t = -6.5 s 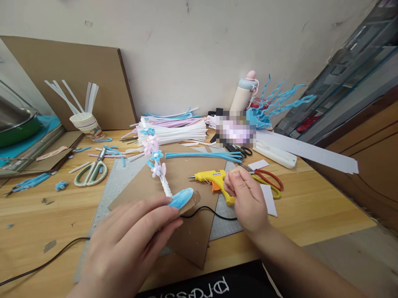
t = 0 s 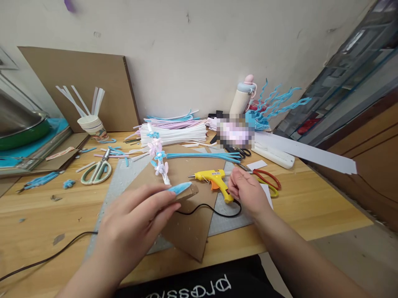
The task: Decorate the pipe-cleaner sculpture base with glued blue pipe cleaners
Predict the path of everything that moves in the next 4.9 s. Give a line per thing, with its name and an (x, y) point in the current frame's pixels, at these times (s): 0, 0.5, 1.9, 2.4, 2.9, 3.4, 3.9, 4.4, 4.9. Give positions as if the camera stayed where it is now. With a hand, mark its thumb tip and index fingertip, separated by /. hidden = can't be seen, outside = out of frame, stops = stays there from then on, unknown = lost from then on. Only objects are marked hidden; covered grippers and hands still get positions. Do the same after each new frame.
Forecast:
pipe-cleaner flower sculpture with round blue base: (172, 189) (172, 191) (168, 184) (165, 187) (166, 185) (166, 185) (166, 186) (165, 182) (169, 186)
yellow hot glue gun: (215, 178) (214, 177) (229, 201) (226, 214) (232, 216) (232, 211) (235, 224) (220, 173) (213, 169)
left hand: (171, 203)/(173, 197) (165, 205)/(170, 200) (168, 198)/(169, 192) (176, 195)/(169, 181) (179, 195)/(173, 181) (178, 194)/(173, 180) (178, 196)/(176, 184) (171, 198)/(173, 189) (166, 199)/(170, 195)
right hand: (230, 169)/(234, 184) (218, 183)/(223, 181) (219, 215)/(210, 210) (216, 225)/(214, 220) (220, 222)/(220, 221) (222, 220)/(229, 231) (230, 228)/(226, 220) (222, 179)/(223, 185) (209, 188)/(200, 184)

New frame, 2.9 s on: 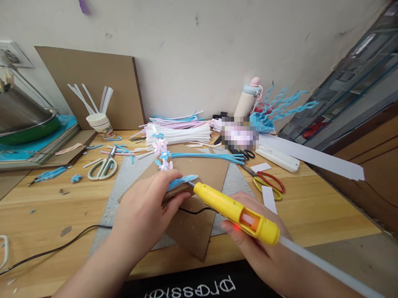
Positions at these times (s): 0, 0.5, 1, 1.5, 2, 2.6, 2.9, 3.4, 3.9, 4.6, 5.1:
pipe-cleaner flower sculpture with round blue base: (173, 182) (172, 183) (173, 183) (171, 180) (175, 183) (175, 194) (178, 194) (180, 192) stops
yellow hot glue gun: (238, 214) (238, 209) (241, 222) (224, 173) (218, 168) stops
left hand: (184, 192)/(180, 179) (183, 191)/(179, 178) (184, 193)/(182, 181) (177, 195)/(179, 186) (172, 196)/(176, 191) (168, 209)/(176, 206) (168, 210)/(181, 211) (173, 211)/(180, 207) (176, 212)/(181, 208) (175, 213)/(182, 209) (176, 215)/(176, 216)
right hand: (226, 220)/(225, 219) (227, 218)/(234, 229) (235, 227)/(232, 218) (226, 179)/(226, 185) (214, 186)/(206, 183) (200, 211)/(185, 202) (202, 216)/(188, 206) (217, 210)/(195, 195) (216, 210)/(194, 193) (220, 241)/(215, 226) (210, 235)/(205, 216)

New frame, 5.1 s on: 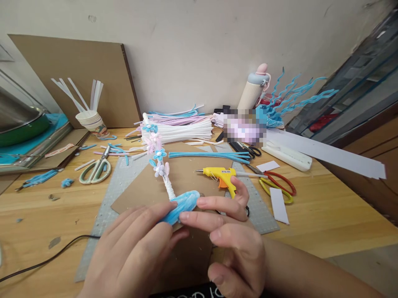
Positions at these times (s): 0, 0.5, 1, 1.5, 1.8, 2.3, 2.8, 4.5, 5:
pipe-cleaner flower sculpture with round blue base: (176, 207) (176, 208) (177, 207) (175, 206) (175, 205) (176, 204) (175, 204) (167, 214) (162, 183)
left hand: (170, 234)/(171, 234) (168, 233)/(173, 226) (177, 224)/(175, 219) (180, 225)/(174, 218) (182, 225)/(177, 214) (179, 225)/(184, 218) (182, 221)/(176, 208) (168, 271)/(183, 266) (158, 220)/(166, 220)
right hand: (211, 272)/(204, 247) (216, 278)/(211, 279) (210, 266)/(208, 258) (213, 270)/(209, 289) (205, 229)/(201, 219) (196, 223)/(186, 229) (231, 245)/(225, 254) (197, 198)/(191, 202) (184, 184)/(185, 170)

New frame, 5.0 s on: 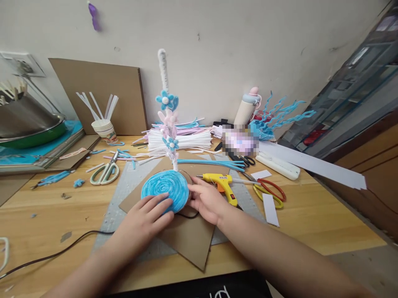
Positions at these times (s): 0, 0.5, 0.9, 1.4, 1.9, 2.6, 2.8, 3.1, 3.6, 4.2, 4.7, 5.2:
bunch of blue pipe cleaners: (210, 163) (210, 163) (210, 163) (210, 163) (210, 163) (210, 163) (210, 163) (210, 163) (212, 162) (212, 153) (212, 154) (217, 158)
left hand: (164, 216)/(171, 217) (169, 209)/(176, 206) (160, 197)/(162, 190) (160, 182)/(159, 171) (150, 195)/(147, 181) (178, 187)/(182, 176) (179, 186)/(182, 175) (179, 187)/(182, 175) (163, 173)/(167, 168) (141, 167)/(142, 163) (144, 169)/(146, 165) (146, 170)/(149, 168)
right hand: (187, 185)/(188, 174) (195, 205)/(192, 186) (198, 239)/(190, 240) (193, 202)/(193, 182) (195, 205)/(190, 180) (198, 209)/(194, 191) (198, 208)/(194, 191) (204, 198)/(199, 186) (219, 162)/(215, 158) (213, 152)/(209, 152) (210, 150)/(209, 150) (211, 152)/(208, 149)

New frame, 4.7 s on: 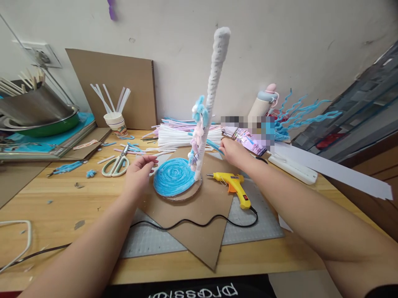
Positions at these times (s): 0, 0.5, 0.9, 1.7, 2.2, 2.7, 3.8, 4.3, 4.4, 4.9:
single blue pipe cleaner: hidden hidden (244, 130) (211, 189) (213, 206) (248, 213) (234, 208) stops
left hand: (156, 163)/(157, 160) (157, 164)/(159, 162) (162, 168)/(164, 164) (147, 172)/(149, 169) (165, 177)/(165, 168) (188, 182)/(193, 172) (186, 175)/(190, 170) (186, 176)/(188, 171) (186, 176)/(188, 171) (186, 176)/(193, 169)
right hand: (221, 148)/(220, 148) (221, 150)/(218, 147) (239, 124)/(230, 124) (218, 170)/(212, 166) (215, 185)/(207, 183) (224, 188)/(213, 177) (220, 194)/(208, 181) stops

